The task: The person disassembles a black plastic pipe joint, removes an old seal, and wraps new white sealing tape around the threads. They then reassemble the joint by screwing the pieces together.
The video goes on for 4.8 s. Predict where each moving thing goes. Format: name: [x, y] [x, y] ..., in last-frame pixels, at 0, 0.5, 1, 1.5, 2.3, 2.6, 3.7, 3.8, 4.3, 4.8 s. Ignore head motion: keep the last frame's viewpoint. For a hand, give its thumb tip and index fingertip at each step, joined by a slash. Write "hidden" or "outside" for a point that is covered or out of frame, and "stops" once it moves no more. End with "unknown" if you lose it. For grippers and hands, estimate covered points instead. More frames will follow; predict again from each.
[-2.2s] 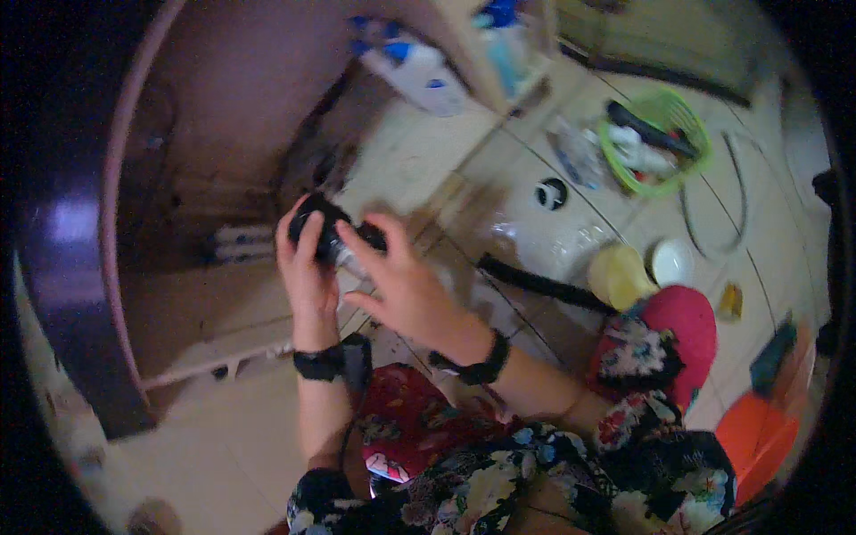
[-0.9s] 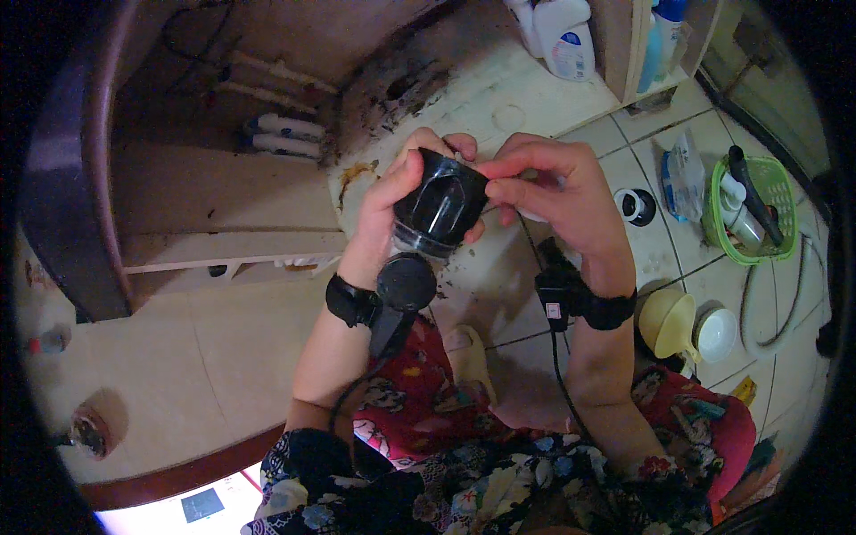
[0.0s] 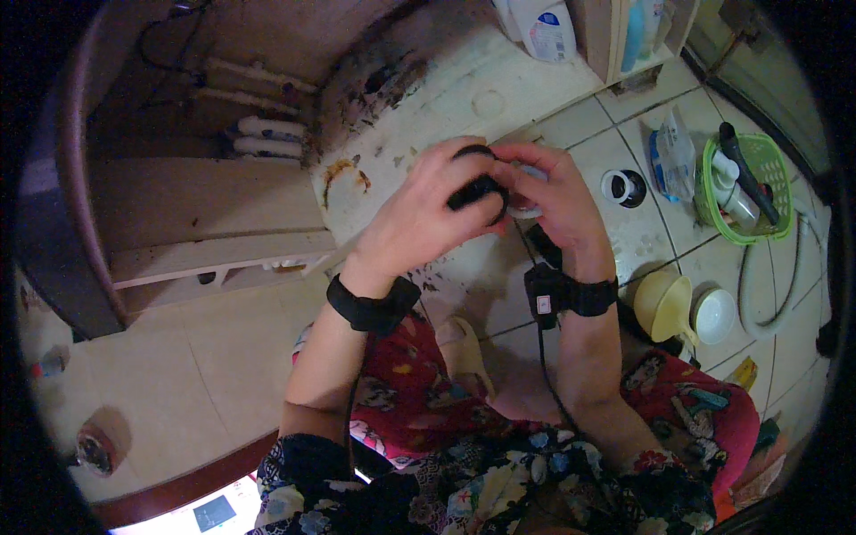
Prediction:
black and clear plastic pipe joint: [477, 185] [480, 153] [467, 125] [448, 116] [464, 169] [459, 170] [452, 181] [448, 181] [449, 189] [458, 188]
white sealing ring: [526, 191] [532, 187] [530, 202] [514, 202] [504, 216] [501, 220] [478, 247] [470, 246] [461, 259] [464, 259]
black rubber gasket ring: [477, 183] [478, 162] [466, 171] [460, 175] [414, 187] hidden hidden hidden hidden hidden
left hand: [493, 228]/[492, 192] [498, 195]/[463, 104] [433, 174]/[472, 131] [448, 180]/[469, 141] [388, 149]/[437, 137] [411, 138]/[416, 106] [368, 141]/[422, 107] [373, 144]/[422, 102] [431, 173]/[422, 105] [431, 179]/[431, 101]
right hand: [493, 168]/[484, 154] [502, 158]/[510, 133] [493, 175]/[505, 155] [488, 175]/[497, 152] [530, 139]/[516, 117] [492, 175]/[487, 149] [473, 207]/[498, 166] [473, 204]/[494, 169] [475, 206]/[490, 182] [453, 229]/[514, 192]

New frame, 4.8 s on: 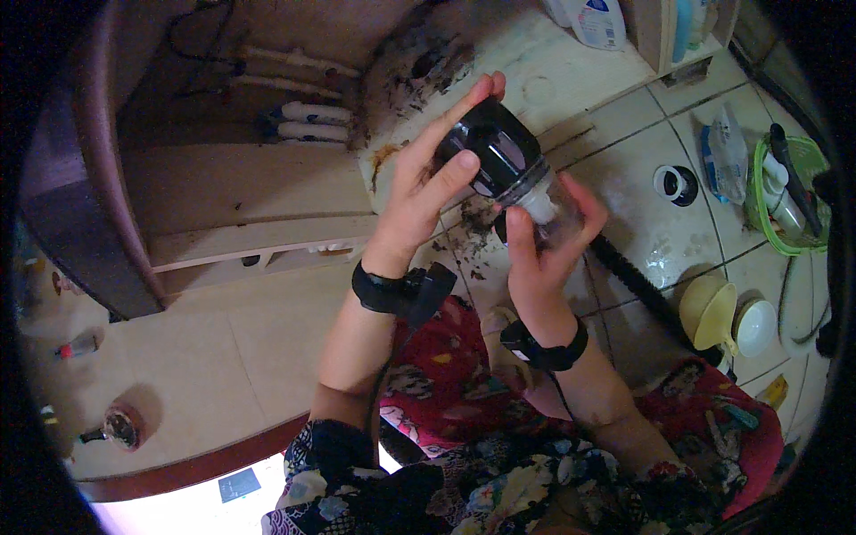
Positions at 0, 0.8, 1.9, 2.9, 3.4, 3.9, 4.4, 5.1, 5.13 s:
black and clear plastic pipe joint: [511, 169] [503, 168] [507, 157] [515, 165] [490, 149] [507, 164] stops
white sealing ring: [514, 241] [519, 241] [533, 208] [541, 210] [520, 211] [536, 206] [544, 208] [535, 217] [532, 220]
left hand: [485, 158]/[483, 81] [508, 171]/[495, 96] [442, 113]/[478, 90] [510, 171]/[497, 94] [457, 121]/[467, 105] [445, 106]/[485, 95] [455, 116]/[495, 97] [468, 128]/[502, 93] [467, 129]/[497, 87]
right hand: [505, 211]/[566, 176] [545, 170]/[514, 181] [517, 171]/[535, 152] [540, 158]/[528, 162] [505, 172]/[529, 125] [518, 166]/[546, 132] [545, 153]/[538, 150] [542, 169]/[539, 162] [536, 173]/[538, 160]

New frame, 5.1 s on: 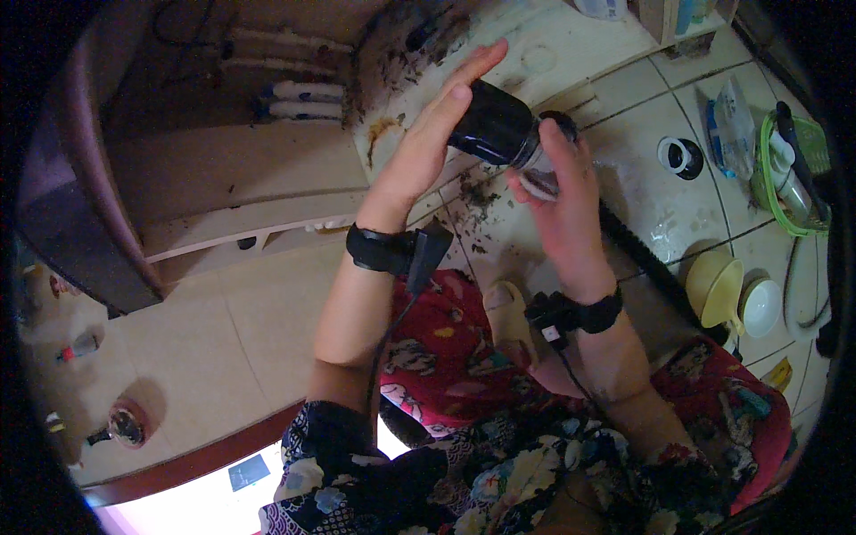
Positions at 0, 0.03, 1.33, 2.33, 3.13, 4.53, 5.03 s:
black and clear plastic pipe joint: [508, 132] [505, 132] [484, 131] [516, 163] [517, 161] [496, 139] [502, 143]
white sealing ring: [539, 185] [535, 187] hidden [531, 129] [523, 138] [471, 92] [485, 108]
left hand: [466, 89]/[501, 56] [465, 90]/[495, 49] [441, 93]/[460, 76] [542, 185]/[517, 129] [540, 180]/[537, 124] [491, 122]/[485, 70] [496, 128]/[499, 80]
right hand: [545, 134]/[541, 128] [539, 137]/[540, 126] [478, 196]/[500, 173] [535, 101]/[530, 90] [543, 113]/[523, 96] [503, 175]/[513, 113] [507, 181]/[520, 116]

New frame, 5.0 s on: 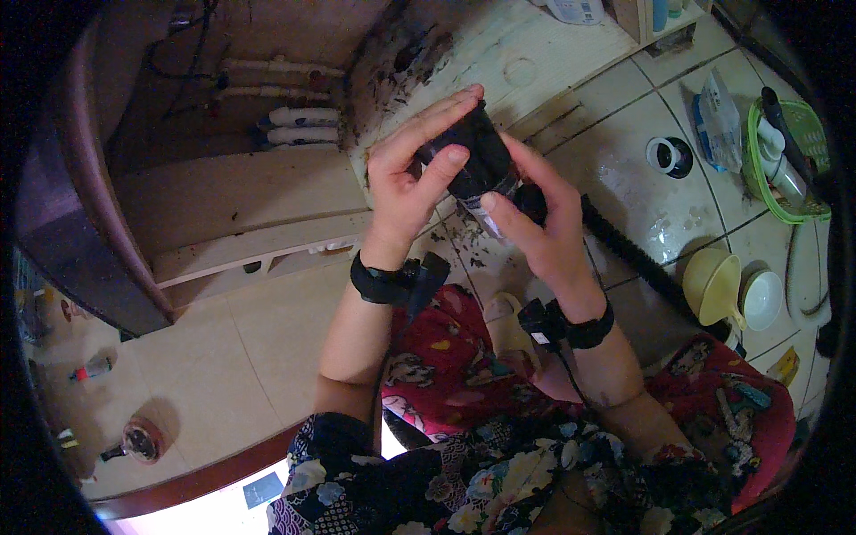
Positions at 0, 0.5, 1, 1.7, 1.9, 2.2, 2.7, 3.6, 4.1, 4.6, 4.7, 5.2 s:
black and clear plastic pipe joint: [479, 166] [485, 165] [534, 163] [524, 160] [502, 139] [490, 135] [496, 168] [498, 168] [494, 147] [506, 149] [508, 151] [522, 158]
white sealing ring: [458, 135] [472, 153] [533, 161] [522, 153] [537, 140] [582, 131] [555, 129] [564, 163] [563, 159] [542, 161] stops
black rubber gasket ring: hidden [480, 157] [538, 161] [525, 153] [540, 134] [573, 129] [558, 126] [565, 152] [561, 174] [641, 142] stops
left hand: [471, 153]/[471, 105] [505, 207]/[463, 97] [537, 217]/[493, 95] [513, 160]/[497, 96] [536, 177]/[495, 96] [526, 174]/[471, 96] [505, 213]/[505, 126] [513, 221]/[498, 127] [505, 178]/[488, 113] [509, 188]/[506, 113] [513, 189]/[509, 115] [532, 199]/[524, 106]
right hand: [487, 201]/[496, 137] [501, 204]/[512, 122] [555, 150]/[536, 111] [530, 141]/[525, 96] [551, 127]/[556, 99] [572, 124]/[569, 101] [556, 122]/[564, 88] [557, 143]/[567, 99] [557, 158]/[539, 139] [542, 144]/[540, 141] [540, 141]/[542, 135] [531, 134]/[539, 126]

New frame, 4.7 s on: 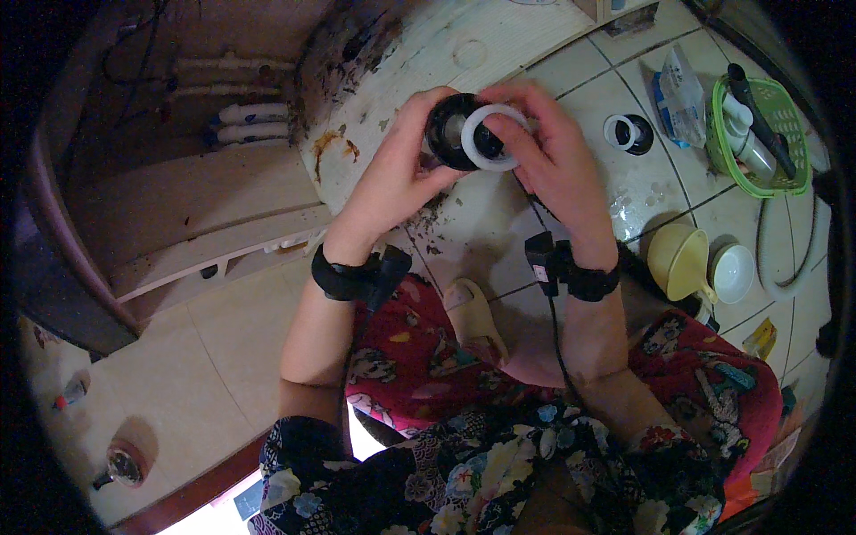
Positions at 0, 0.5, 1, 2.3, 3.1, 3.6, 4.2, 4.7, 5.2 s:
black and clear plastic pipe joint: [456, 132] [471, 139] [471, 147] [467, 140] [462, 134] [458, 111] [456, 117] [445, 111] [466, 120]
white sealing ring: [494, 136] [491, 135] [475, 117] [476, 135] [457, 112] [434, 83] [421, 100] [420, 96] [463, 113]
left hand: [463, 172]/[456, 95] [484, 180]/[472, 85] [487, 168]/[466, 117] [481, 176]/[463, 96] [471, 159]/[435, 90] [453, 133]/[413, 71] [423, 130]/[415, 81] [421, 125]/[401, 71] [446, 141]/[428, 76]
right hand: [488, 120]/[492, 115] [479, 113]/[488, 105] [503, 103]/[485, 87] [487, 114]/[496, 106] [481, 160]/[474, 75] [476, 160]/[486, 95] [480, 155]/[488, 98] [463, 148]/[483, 93] [462, 158]/[499, 95]

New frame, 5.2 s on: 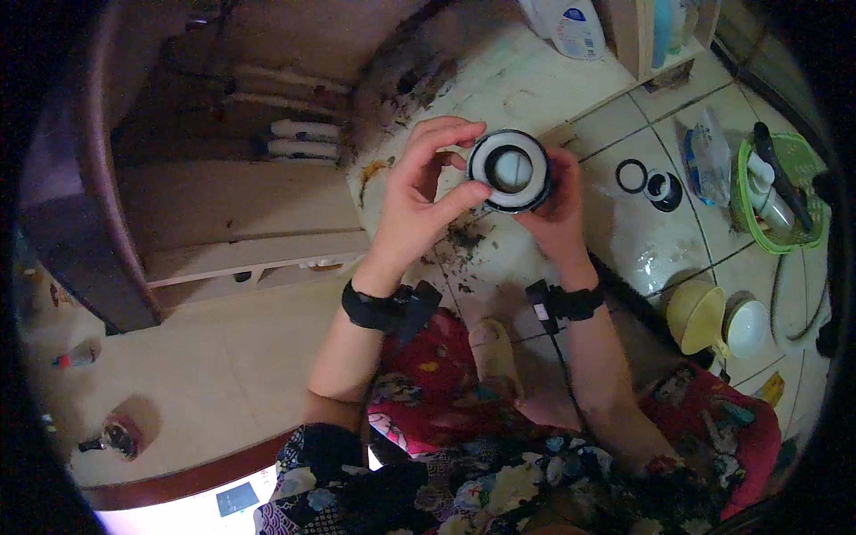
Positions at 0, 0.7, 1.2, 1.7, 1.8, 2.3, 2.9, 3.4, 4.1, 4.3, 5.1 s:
black and clear plastic pipe joint: [510, 173] [524, 182] [481, 151] [469, 146] [470, 142] [515, 141] [551, 159] [561, 156] [560, 171] [565, 170] [574, 178]
white sealing ring: [508, 169] [522, 181] [483, 147] [474, 135] [474, 132] [521, 139] [632, 113] [649, 119] [568, 166] [569, 165] [580, 173]
black rubber gasket ring: [631, 175] [631, 175] [631, 175] [607, 174] [602, 165] [519, 64] [430, 98] [501, 92] [334, 141] [453, 108] [402, 151]
left hand: [491, 193]/[480, 130] [535, 238]/[509, 128] [511, 184]/[458, 111] [503, 175]/[449, 108] [504, 172]/[452, 105] [542, 181]/[505, 101] [573, 204]/[537, 109] [579, 202]/[546, 109] [578, 219]/[552, 112] [576, 214]/[556, 120] [585, 230]/[562, 121]
right hand: [502, 207]/[540, 150] [508, 214]/[545, 153] [628, 193]/[632, 184] [628, 182]/[634, 176] [627, 153]/[635, 147] [681, 91]/[673, 76] [631, 163]/[636, 141] [653, 162]/[649, 137] [612, 184]/[586, 149] [652, 121]/[638, 80] [622, 149]/[617, 121]

